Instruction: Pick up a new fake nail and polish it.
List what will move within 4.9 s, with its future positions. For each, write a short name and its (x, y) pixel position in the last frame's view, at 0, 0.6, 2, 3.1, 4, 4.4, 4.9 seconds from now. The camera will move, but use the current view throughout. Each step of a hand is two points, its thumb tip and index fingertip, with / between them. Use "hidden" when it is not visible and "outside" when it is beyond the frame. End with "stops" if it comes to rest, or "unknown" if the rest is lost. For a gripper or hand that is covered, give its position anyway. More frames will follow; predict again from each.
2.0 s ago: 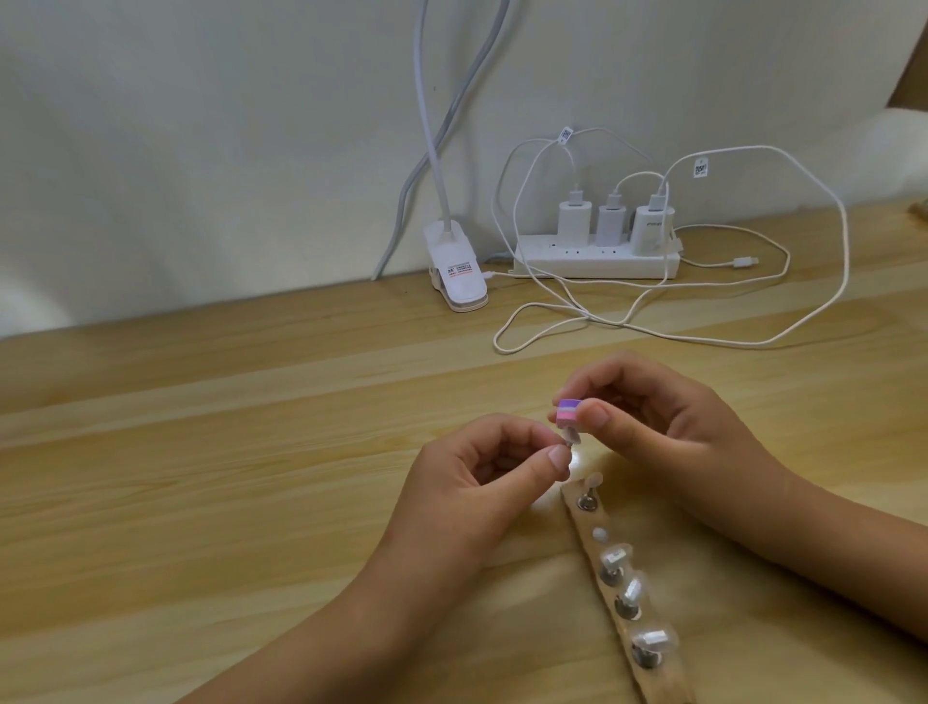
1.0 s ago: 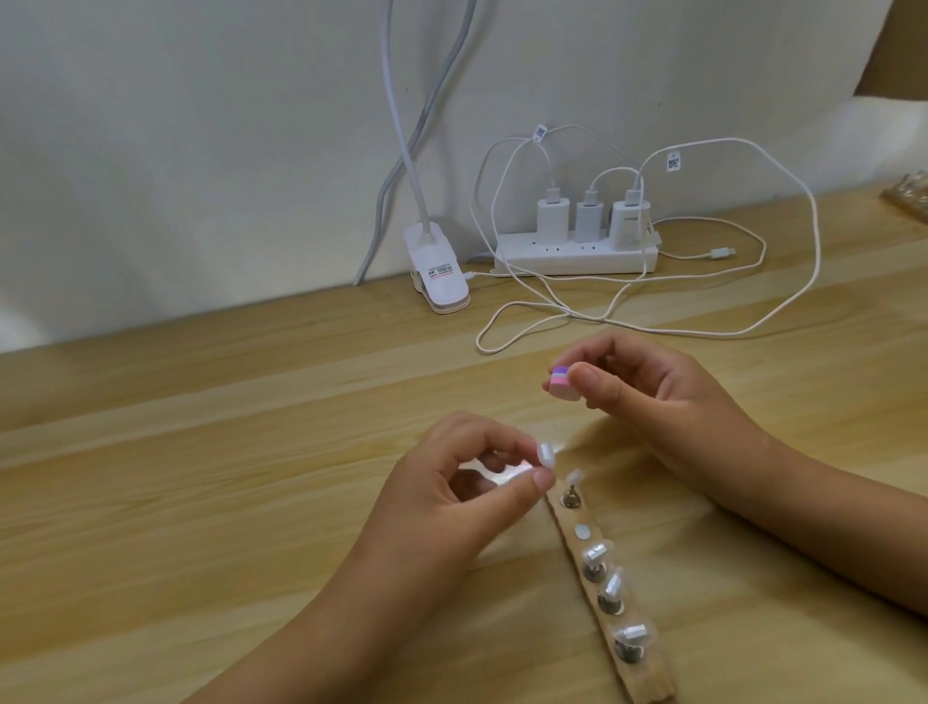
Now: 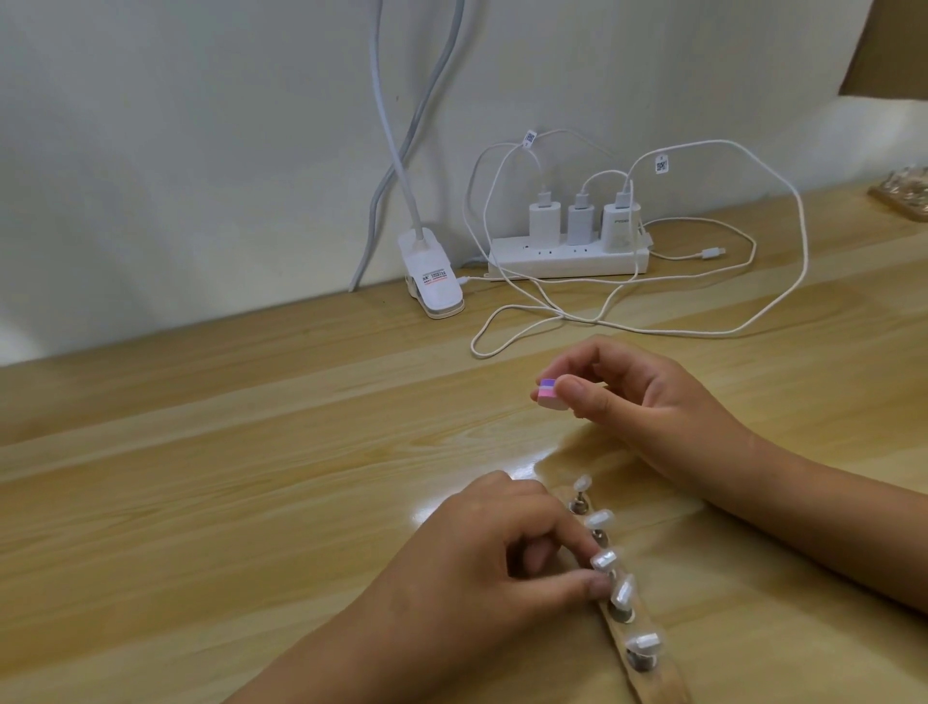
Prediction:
pink and purple nail buffer block: (550, 392) (559, 373) (536, 428) (537, 425) (537, 411) (525, 452) (530, 450)
clear fake nail on metal stand: (603, 565) (521, 431) (529, 449) (512, 432) (517, 435) (503, 436) (508, 432)
left hand: (617, 588)/(602, 557) (537, 454)/(538, 431) (544, 453)/(555, 465) (528, 450)/(521, 449) stops
right hand: (557, 384)/(541, 379) (567, 376)/(547, 352) (528, 446)/(504, 411) (525, 451)/(520, 406) (525, 441)/(520, 393) (527, 466)/(514, 419) (534, 462)/(518, 415)

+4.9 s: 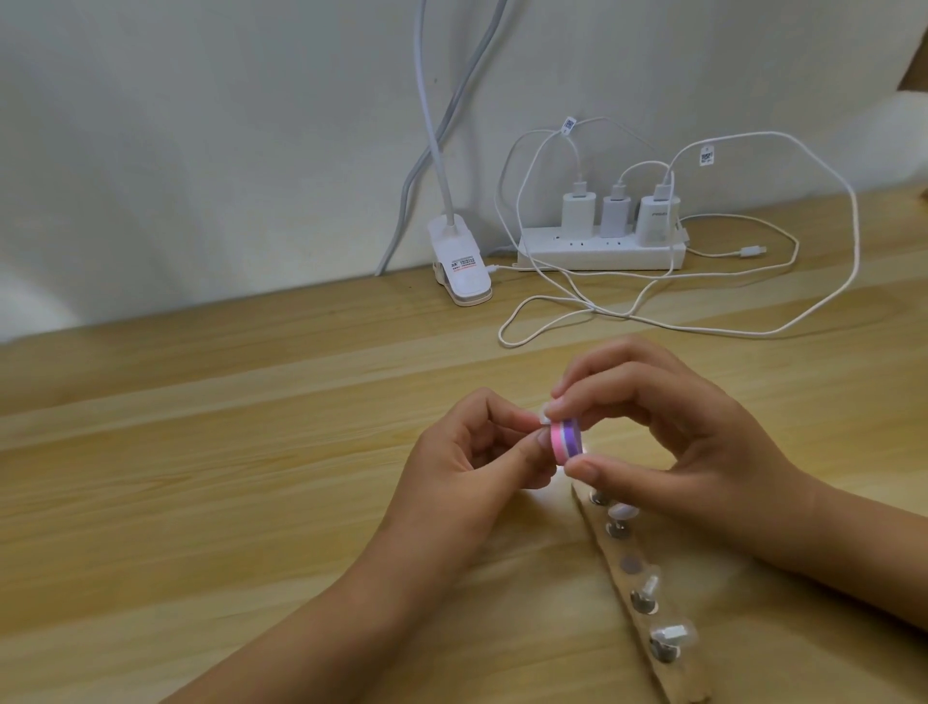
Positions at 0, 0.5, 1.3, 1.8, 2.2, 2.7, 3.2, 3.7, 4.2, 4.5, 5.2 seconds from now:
pink and purple nail buffer block: (566, 440) (567, 422) (574, 400) (574, 395) (563, 428) (562, 411) (576, 411) (573, 423) (584, 381) (587, 376) (568, 420)
left hand: (562, 443)/(552, 442) (572, 440)/(558, 444) (571, 444)/(560, 444) (565, 445)/(554, 444) (565, 435)/(553, 441) (559, 440)/(548, 442) (581, 454)/(565, 461) (583, 456)/(567, 464) (558, 433)/(569, 417) (558, 429)/(566, 418) (571, 436)/(571, 432)
right hand: (570, 451)/(553, 404) (566, 440)/(560, 391) (566, 426)/(553, 379) (569, 420)/(557, 376) (564, 443)/(552, 395) (561, 438)/(554, 389) (572, 432)/(559, 399) (572, 428)/(555, 407) (599, 387)/(574, 362) (608, 376)/(578, 356) (561, 436)/(558, 396)

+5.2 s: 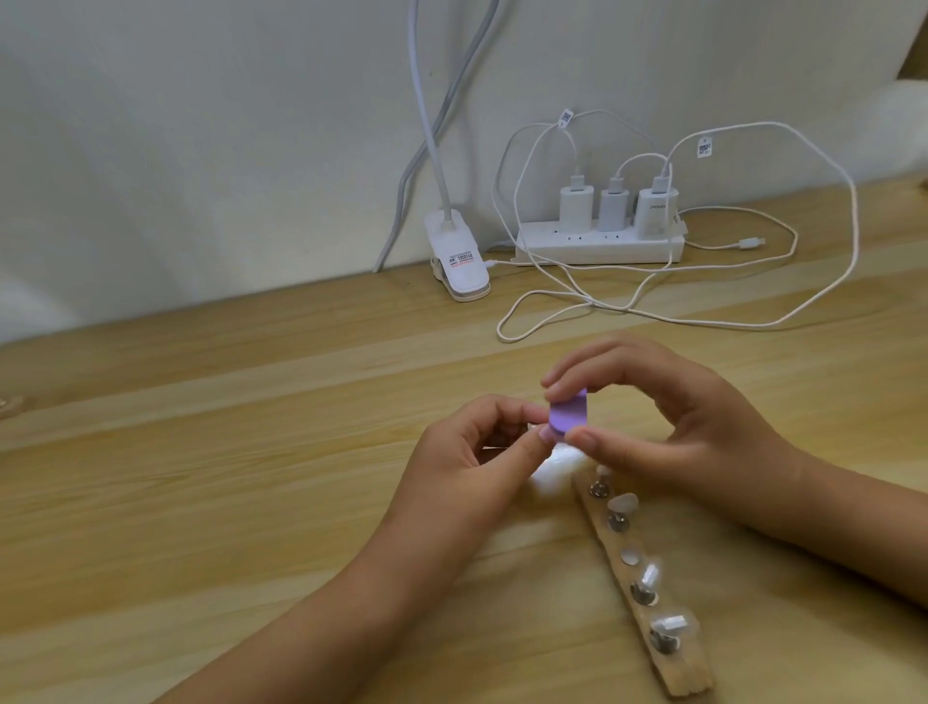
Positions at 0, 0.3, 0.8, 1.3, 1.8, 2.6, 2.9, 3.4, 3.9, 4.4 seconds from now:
pink and purple nail buffer block: (567, 414) (574, 395) (588, 370) (572, 402) (578, 390) (566, 426) (568, 403) (573, 392) (586, 370) (593, 399)
left hand: (569, 430)/(570, 425) (563, 430)/(573, 429) (562, 429)/(571, 428) (579, 427)/(574, 422) (562, 429)/(572, 422) (562, 428)/(573, 421) (566, 413)/(566, 417) (560, 418)/(564, 417) (560, 411)/(561, 409) (562, 424)/(564, 422)
right hand: (559, 430)/(556, 390) (565, 421)/(560, 384) (575, 384)/(571, 356) (564, 427)/(558, 390) (571, 418)/(556, 374) (568, 433)/(546, 395) (565, 427)/(558, 386) (568, 414)/(562, 372) (589, 382)/(576, 357) (581, 412)/(577, 379)

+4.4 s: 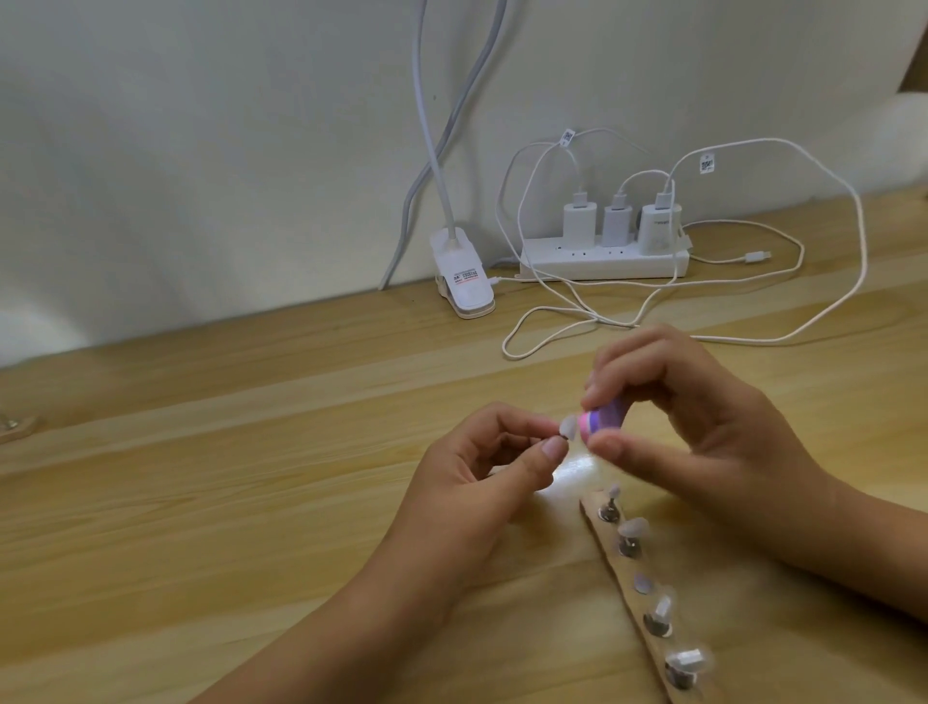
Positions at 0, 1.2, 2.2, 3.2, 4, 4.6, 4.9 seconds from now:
pink and purple nail buffer block: (600, 421) (582, 443) (587, 419) (598, 386) (592, 388) (605, 358) (603, 364)
clear fake nail on metal stand: (567, 431) (559, 438) (561, 436) (646, 542) (660, 569) stops
clear fake nail on metal stand: (660, 615) (660, 615) (660, 615) (660, 615) (674, 610) (693, 607) (563, 435)
left hand: (569, 447)/(571, 445) (583, 458)/(569, 460) (576, 457)/(571, 459) (639, 540)/(625, 540) (661, 598)/(658, 591) (685, 566)/(670, 571) (596, 466)/(586, 440)
right hand: (588, 435)/(583, 400) (572, 456)/(575, 423) (564, 435)/(575, 408) (601, 381)/(593, 376) (595, 388)/(588, 379) (612, 367)/(600, 350) (614, 366)/(589, 348)

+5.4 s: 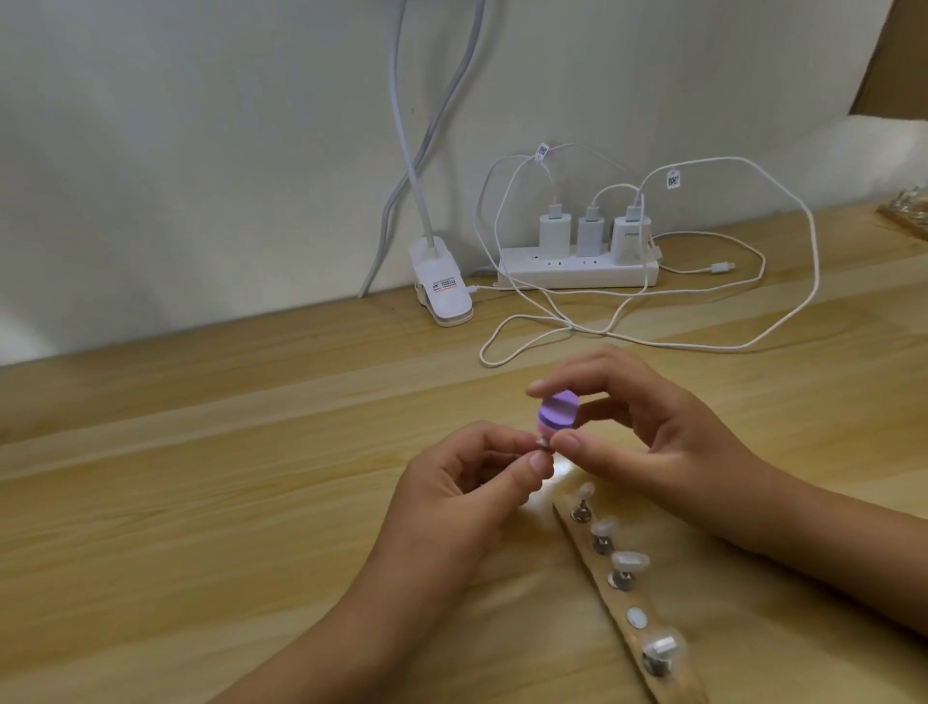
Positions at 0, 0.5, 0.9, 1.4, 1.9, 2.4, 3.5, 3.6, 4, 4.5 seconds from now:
pink and purple nail buffer block: (557, 412) (547, 432) (538, 444) (548, 432) (550, 423) (551, 445) (551, 425) (557, 442) stops
left hand: (553, 465)/(558, 456) (551, 465)/(557, 467) (558, 465)/(555, 468) (556, 462)/(554, 467) (551, 455)/(543, 465) (550, 454)/(543, 459) (547, 462)/(551, 466) (548, 462)/(554, 468) (547, 456)/(549, 467) (553, 464)/(557, 475)
right hand: (549, 439)/(532, 388) (544, 445)/(515, 405) (541, 458)/(511, 417) (551, 448)/(514, 423) (547, 447)/(521, 410) (549, 456)/(532, 419) (553, 445)/(538, 410) (557, 450)/(540, 415) (552, 463)/(548, 418) (555, 459)/(540, 420)

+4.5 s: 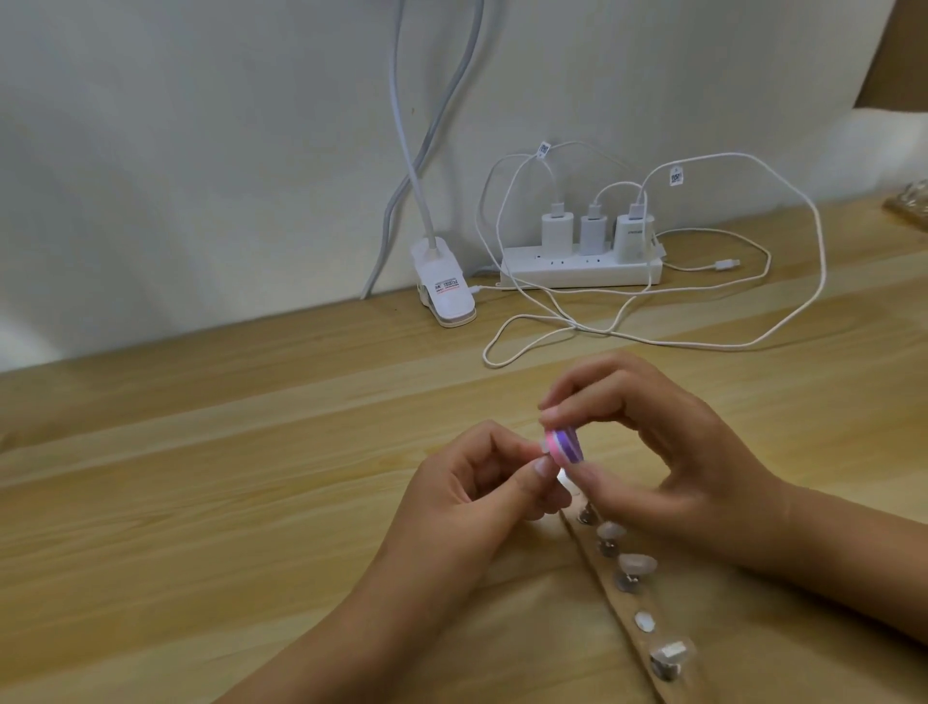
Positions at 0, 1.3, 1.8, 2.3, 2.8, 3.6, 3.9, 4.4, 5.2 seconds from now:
pink and purple nail buffer block: (563, 446) (557, 460) (561, 436) (561, 423) (558, 442) (544, 451) (554, 423) (553, 441) (545, 434)
clear fake nail on metal stand: (545, 453) hidden (557, 459) (549, 446) hidden hidden (539, 440) (533, 435) hidden
left hand: (558, 465)/(563, 477) (571, 478)/(562, 485) (564, 471)/(555, 474) (551, 463)/(551, 463) (550, 464)/(549, 464) (555, 457)/(552, 455) (543, 457)/(543, 455) (539, 452)/(540, 457) (552, 464)/(558, 465)
right hand: (561, 460)/(545, 422) (567, 456)/(534, 453) (568, 445)/(538, 435) (563, 445)/(543, 414) (561, 463)/(537, 428) (558, 454)/(529, 425) (561, 446)/(544, 406) (553, 454)/(540, 410) (558, 440)/(526, 423)

